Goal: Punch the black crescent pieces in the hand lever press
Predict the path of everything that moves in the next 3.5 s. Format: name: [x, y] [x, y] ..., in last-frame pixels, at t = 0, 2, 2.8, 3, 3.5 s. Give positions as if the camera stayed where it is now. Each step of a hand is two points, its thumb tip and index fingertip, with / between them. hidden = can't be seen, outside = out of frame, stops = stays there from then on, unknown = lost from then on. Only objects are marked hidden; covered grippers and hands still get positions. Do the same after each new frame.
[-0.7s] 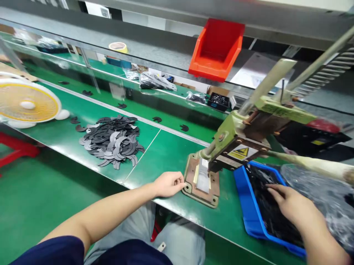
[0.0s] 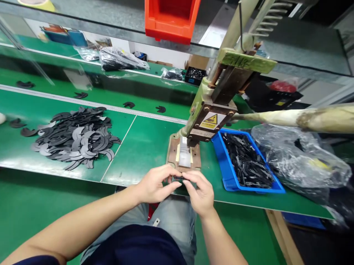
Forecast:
tape-wrapped press lever: [304, 119] [241, 156] [242, 159] [242, 157] [244, 160]
black crescent piece: hidden [121, 133] [156, 156] [161, 154] [162, 155]
left hand: [178, 185]/[183, 176] [125, 134]/[125, 132] [154, 158]/[153, 148] [158, 160]/[156, 154] [162, 157]/[159, 156]
right hand: [186, 181]/[183, 175] [241, 183]/[237, 182] [240, 185]/[241, 195] stops

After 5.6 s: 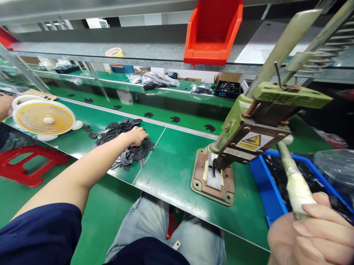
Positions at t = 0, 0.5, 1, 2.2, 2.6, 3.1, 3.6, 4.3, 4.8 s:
tape-wrapped press lever: hidden [301, 193] [303, 196] [301, 196] [298, 194] [298, 194] outside outside outside
narrow black plastic strip: [214, 171] [214, 171] [214, 171] [214, 171] [214, 171] [214, 171] [213, 171] [209, 194] [209, 192]
black crescent piece: [214, 165] [214, 165] [214, 165] [214, 165] [214, 165] [214, 165] [213, 167] [207, 190] [203, 189]
black crescent piece: hidden [146, 139] [184, 163] [207, 162] [206, 162] [205, 164] [205, 166] [200, 179] [197, 182]
left hand: [140, 144]/[148, 140] [144, 142]/[146, 140] [186, 167]/[184, 165] [213, 166]/[205, 167] [212, 167]/[205, 167] [213, 168]/[205, 168] [212, 166]/[208, 168] [211, 186]/[198, 186] [210, 187]/[196, 188]

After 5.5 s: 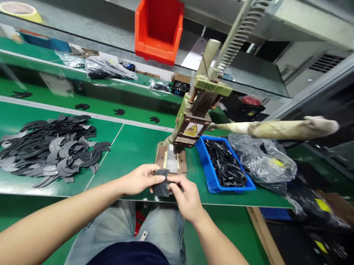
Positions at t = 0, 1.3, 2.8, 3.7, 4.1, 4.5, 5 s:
tape-wrapped press lever: [274, 130] [274, 130] [274, 130] [277, 131] [219, 158] [215, 155] [215, 155]
narrow black plastic strip: hidden [218, 142] [172, 179] [173, 156] [173, 155] hidden hidden
left hand: [167, 178]/[161, 180] [156, 176]/[152, 180] [169, 184]/[170, 179] [169, 156]/[171, 157] [170, 156]/[171, 157] [134, 148]/[136, 145] [105, 143]/[105, 141]
right hand: [171, 185]/[167, 181] [221, 134]/[223, 134] [178, 182]/[176, 178] [274, 131]/[266, 118] [217, 179]/[217, 186] [219, 184]/[213, 188] [218, 182]/[214, 189]

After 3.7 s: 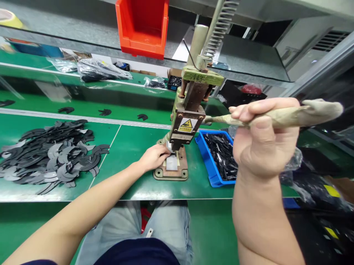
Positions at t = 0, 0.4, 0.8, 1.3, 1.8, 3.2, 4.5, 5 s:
tape-wrapped press lever: [271, 118] [215, 153] stops
black crescent piece: hidden hidden [97, 146] [102, 145] [135, 147] [168, 149] [171, 151] [171, 151]
black crescent piece: hidden hidden hidden hidden hidden hidden [120, 141] [148, 148]
left hand: [168, 154]/[170, 155] [169, 154]/[170, 155] [132, 149]/[134, 145] [103, 147]/[103, 144] [134, 148]/[138, 145] [175, 151]/[172, 151] [119, 143]/[122, 141] [156, 152]/[151, 152]
right hand: [268, 118]/[260, 105] [214, 175]/[215, 182] [217, 180]/[212, 184] stops

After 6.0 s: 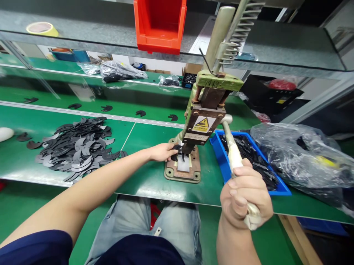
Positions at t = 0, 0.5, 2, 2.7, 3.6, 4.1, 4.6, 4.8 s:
tape-wrapped press lever: [236, 156] [235, 156] [317, 115] stops
narrow black plastic strip: [183, 157] [183, 157] [183, 182] [179, 181] hidden hidden hidden hidden
black crescent piece: [183, 152] [183, 152] [179, 181] [175, 180] hidden hidden hidden hidden
black crescent piece: [176, 150] [176, 150] [168, 176] [170, 176] hidden hidden hidden hidden
narrow black plastic strip: hidden hidden hidden hidden hidden hidden [241, 154] [261, 146]
left hand: [180, 153]/[178, 153] [181, 153]/[177, 153] [180, 177]/[170, 181] [175, 177]/[169, 172] [167, 175]/[164, 179] [167, 175]/[163, 179] [166, 176]/[163, 177] [165, 171]/[162, 173]
right hand: [238, 193]/[233, 196] [239, 191]/[234, 197] [175, 182]/[174, 181] [178, 186]/[176, 184] unknown

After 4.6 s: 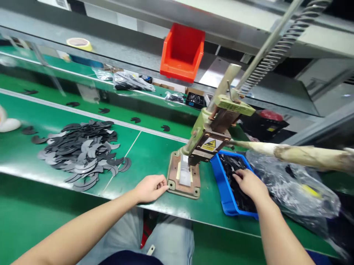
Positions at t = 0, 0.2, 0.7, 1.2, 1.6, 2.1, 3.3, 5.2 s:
tape-wrapped press lever: [296, 155] [296, 155] [296, 155] [296, 155] [296, 155] [285, 178] [235, 177] hidden
narrow black plastic strip: [236, 174] [254, 169] [178, 197] [178, 194] [176, 174] [186, 167] hidden [185, 170]
black crescent piece: hidden hidden hidden hidden hidden [139, 169] [147, 165] [185, 165]
left hand: [168, 188]/[165, 189] [167, 183]/[164, 185] [176, 203]/[180, 193] [177, 198]/[171, 199] [178, 176]/[177, 172] [181, 168]/[184, 170] [143, 169]/[142, 167] [138, 165]/[140, 161]
right hand: [235, 174]/[234, 174] [251, 168]/[250, 164] [181, 198]/[185, 182] [181, 202]/[181, 186] [251, 178]/[238, 173] [282, 179]/[267, 176] [233, 201]/[234, 206] unknown

